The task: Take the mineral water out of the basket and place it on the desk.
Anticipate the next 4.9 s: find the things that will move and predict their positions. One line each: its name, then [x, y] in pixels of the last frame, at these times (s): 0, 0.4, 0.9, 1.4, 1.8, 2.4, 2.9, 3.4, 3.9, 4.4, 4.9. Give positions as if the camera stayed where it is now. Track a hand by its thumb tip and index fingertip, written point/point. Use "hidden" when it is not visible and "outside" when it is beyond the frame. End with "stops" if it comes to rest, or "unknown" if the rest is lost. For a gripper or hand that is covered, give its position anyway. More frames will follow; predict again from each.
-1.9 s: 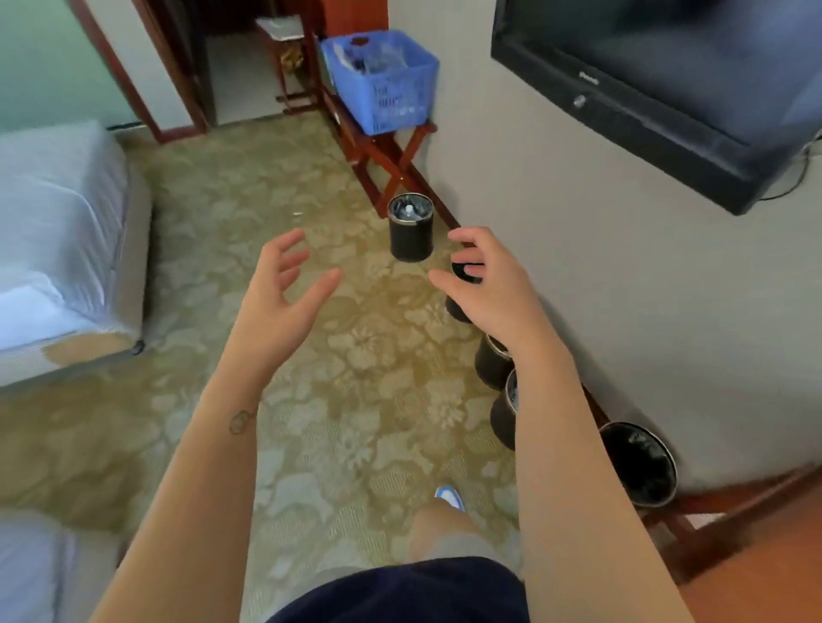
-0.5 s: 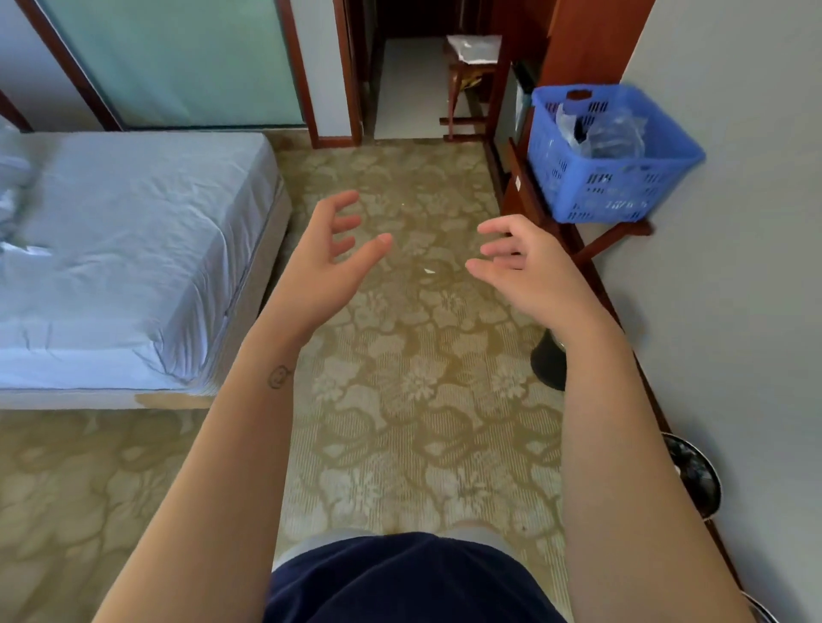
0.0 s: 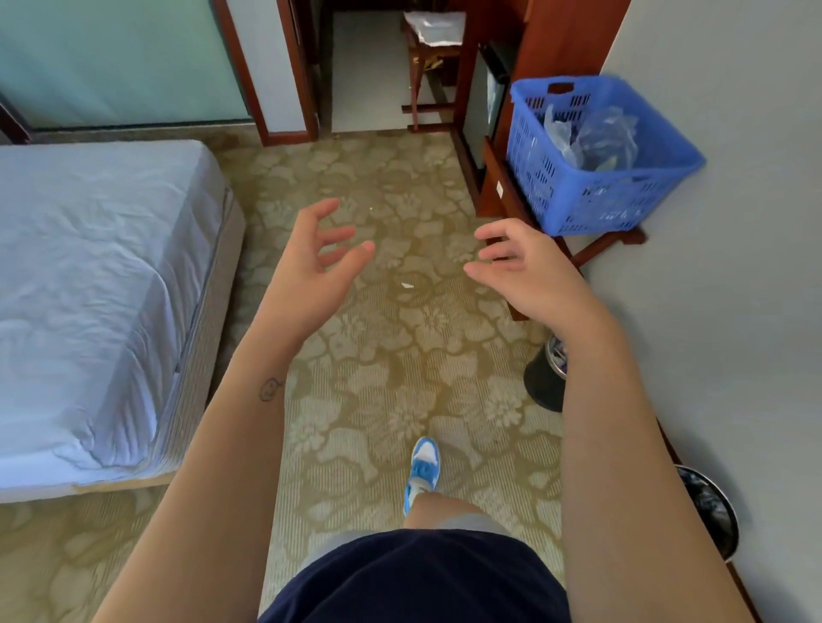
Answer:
clear water bottle with white cap: hidden hidden hidden hidden hidden [602, 192] [602, 192] [602, 192] [606, 194] [597, 206] [583, 202]
clear water bottle with white cap: hidden hidden hidden hidden hidden [609, 206] [609, 206] [609, 206] [609, 206] [593, 222] [584, 220]
left hand: [369, 235]/[338, 194] [389, 104]/[366, 79] [385, 42]/[378, 22] [418, 32]/[424, 20] [485, 27]/[492, 18] [578, 33]/[590, 29] [590, 68]/[604, 71] [599, 138]/[609, 147] [596, 187]/[602, 191] [586, 197]/[604, 199] [578, 198]/[592, 196]
right hand: [461, 259]/[469, 232] [457, 107]/[461, 93] [441, 63]/[452, 54] [462, 52]/[476, 47] [520, 51]/[533, 49] [608, 54]/[619, 56] [597, 92]/[606, 95] [603, 144]/[611, 153] [621, 194]/[635, 204] [619, 212]/[633, 218] [605, 209]/[622, 219]

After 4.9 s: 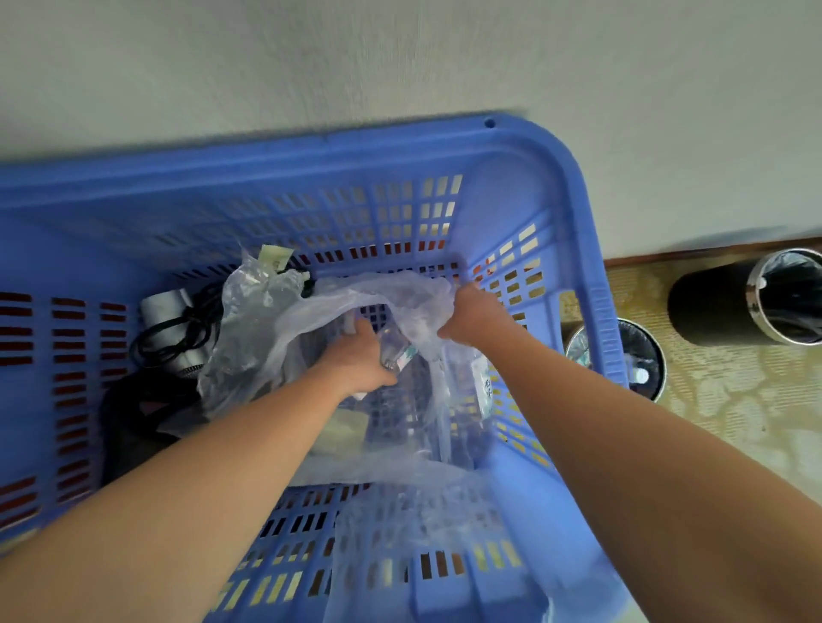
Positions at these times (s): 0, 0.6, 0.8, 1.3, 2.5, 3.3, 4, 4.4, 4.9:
clear water bottle with white cap: [398, 355] [383, 417] [397, 458] hidden hidden hidden hidden hidden hidden
clear water bottle with white cap: [473, 379] [499, 389] [512, 439] hidden hidden hidden hidden hidden hidden
left hand: [397, 374]/[361, 316] [393, 403]/[379, 352] [419, 449]/[397, 379] unknown
right hand: [451, 327]/[465, 285] [477, 343]/[495, 300] [494, 387]/[526, 300] unknown

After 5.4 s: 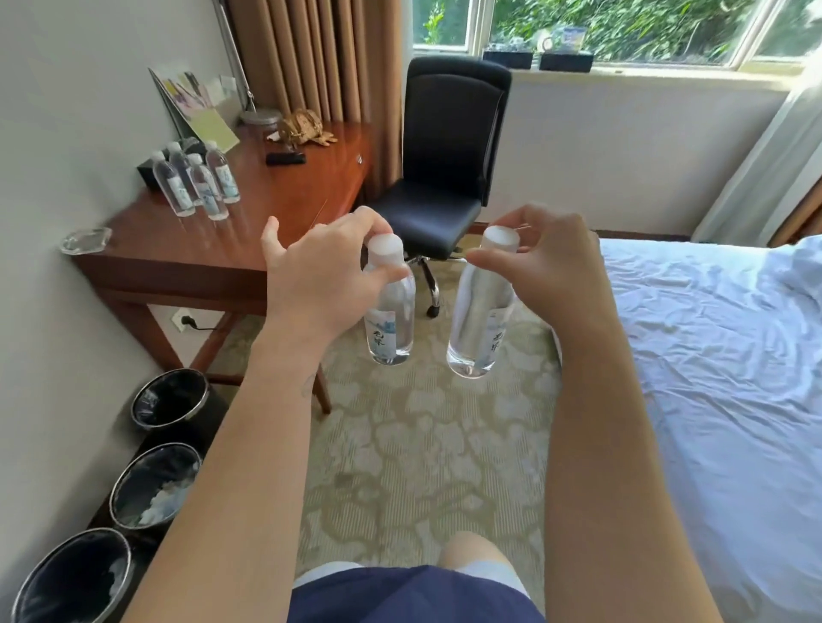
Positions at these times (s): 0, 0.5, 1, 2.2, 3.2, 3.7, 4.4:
clear water bottle with white cap: [389, 306] [397, 229] [378, 199] [244, 193] [237, 202] stops
clear water bottle with white cap: [482, 308] [454, 211] [423, 190] [260, 177] [248, 195] stops
left hand: [405, 258]/[384, 236] [414, 178]/[395, 168] [395, 146]/[380, 139] [247, 145]/[233, 139] [208, 131]/[195, 135] [161, 161]/[147, 156] [165, 180]/[150, 167]
right hand: [460, 250]/[486, 227] [443, 158]/[453, 145] [418, 136]/[422, 128] [249, 133]/[245, 125] [213, 136]/[210, 133] [174, 157]/[153, 154] [180, 169]/[155, 164]

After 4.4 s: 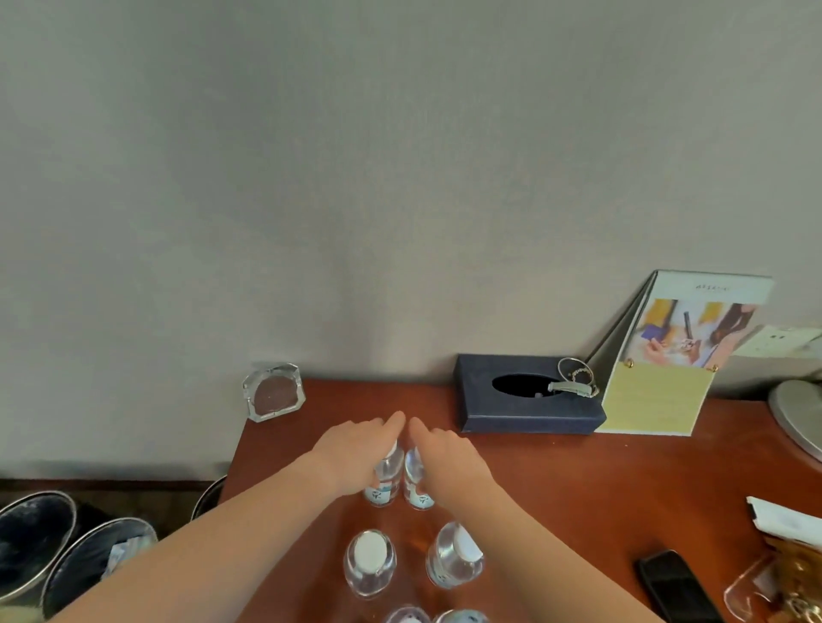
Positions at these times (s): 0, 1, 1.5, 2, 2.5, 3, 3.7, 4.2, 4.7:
clear water bottle with white cap: [384, 474] [359, 431] [339, 381] [326, 358] [327, 355] [328, 356] [337, 355] stops
clear water bottle with white cap: [419, 478] [394, 428] [371, 378] [356, 358] [356, 356] [356, 355] [363, 356] stops
left hand: [374, 467]/[398, 423] [355, 431]/[355, 396] [341, 379]/[339, 347] [327, 361]/[325, 330] [318, 347]/[324, 315] [319, 347]/[323, 318] [347, 360]/[349, 299] [384, 435]/[381, 362] [386, 584]/[393, 524]
right hand: [422, 474]/[412, 424] [388, 429]/[382, 392] [367, 371]/[364, 345] [355, 352]/[355, 327] [362, 343]/[353, 316] [369, 331]/[357, 314] [369, 352]/[362, 309] [388, 439]/[383, 390] [457, 552]/[454, 501]

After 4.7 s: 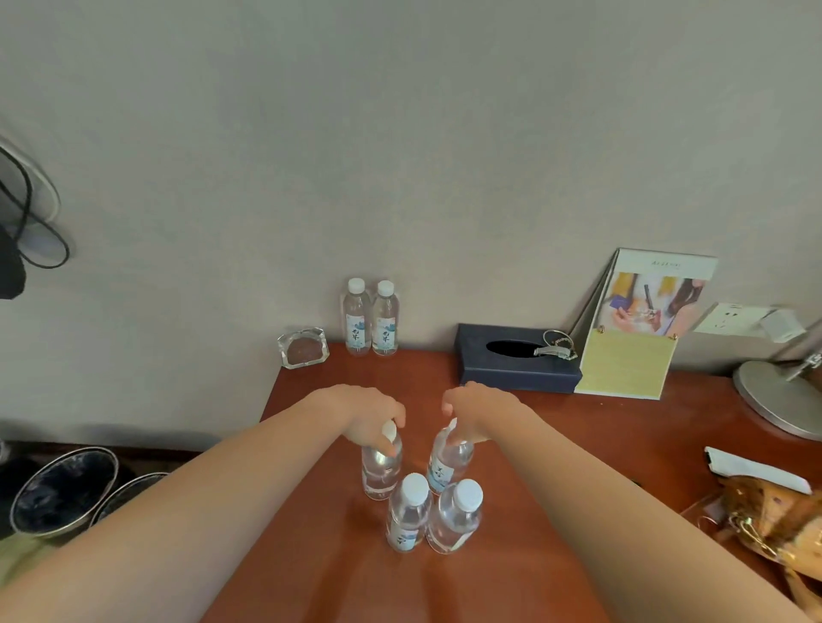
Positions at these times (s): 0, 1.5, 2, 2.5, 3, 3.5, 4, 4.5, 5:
clear water bottle with white cap: [408, 514] [408, 514] [408, 514] [408, 514] [408, 514] [408, 514] [408, 514] [406, 517] [410, 477]
clear water bottle with white cap: [381, 462] [385, 463] [382, 456] [381, 456] [381, 457] [381, 456] [360, 478] [360, 516] [358, 497]
clear water bottle with white cap: [450, 457] [419, 358] [416, 333] [413, 324] [413, 325] [412, 323] [414, 315] stops
left hand: [395, 451]/[401, 421] [383, 428]/[395, 425] [382, 423]/[392, 425] [385, 421]/[395, 422] [386, 423]/[396, 423] [386, 416]/[393, 416] [358, 452]/[370, 450] [357, 494]/[371, 489] [346, 462]/[369, 477]
right hand: [449, 438]/[448, 409] [427, 320]/[418, 315] [422, 303]/[411, 298] [421, 296]/[410, 289] [422, 295]/[410, 288] [418, 298]/[411, 275] [399, 424]/[396, 412] [400, 524]/[403, 481] [414, 459]/[398, 443]

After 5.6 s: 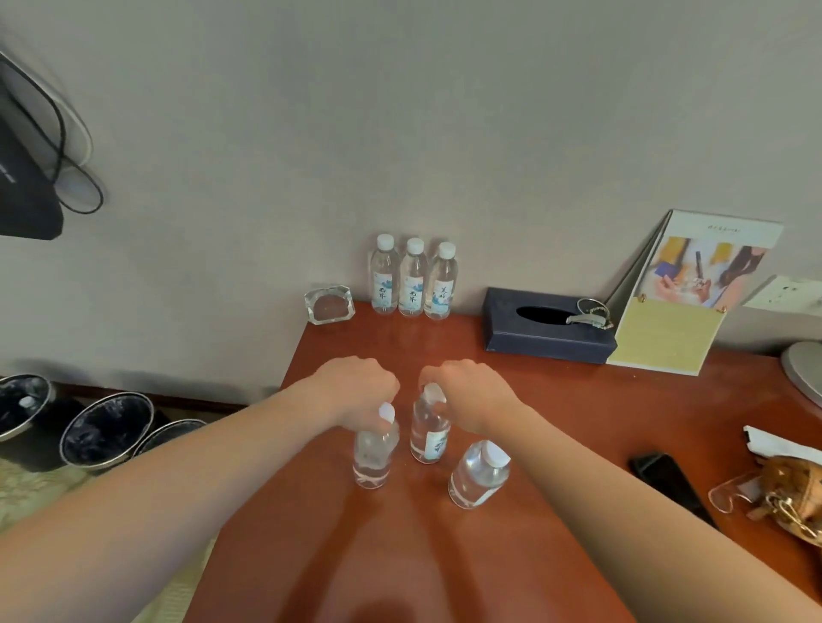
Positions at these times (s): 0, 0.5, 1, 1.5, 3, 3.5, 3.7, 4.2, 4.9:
clear water bottle with white cap: [430, 426] [434, 430] [431, 430] [426, 419] [425, 306] [425, 299] stops
clear water bottle with white cap: [375, 450] [365, 424] [380, 424] [381, 416] [395, 311] [395, 304] [395, 304] [396, 304] [394, 288]
left hand: [387, 423]/[376, 406] [370, 413]/[385, 409] [377, 411]/[399, 410] [390, 401]/[398, 382] [401, 281]/[405, 270] [401, 277]/[406, 264] [400, 275]/[405, 262] [405, 276]/[410, 257] [435, 331]/[432, 284]
right hand: [432, 399]/[421, 382] [447, 407]/[436, 388] [437, 410]/[430, 381] [438, 398]/[432, 376] [433, 279]/[433, 267] [435, 271]/[433, 258] [433, 271]/[433, 258] [429, 274]/[434, 259] [447, 322]/[449, 291]

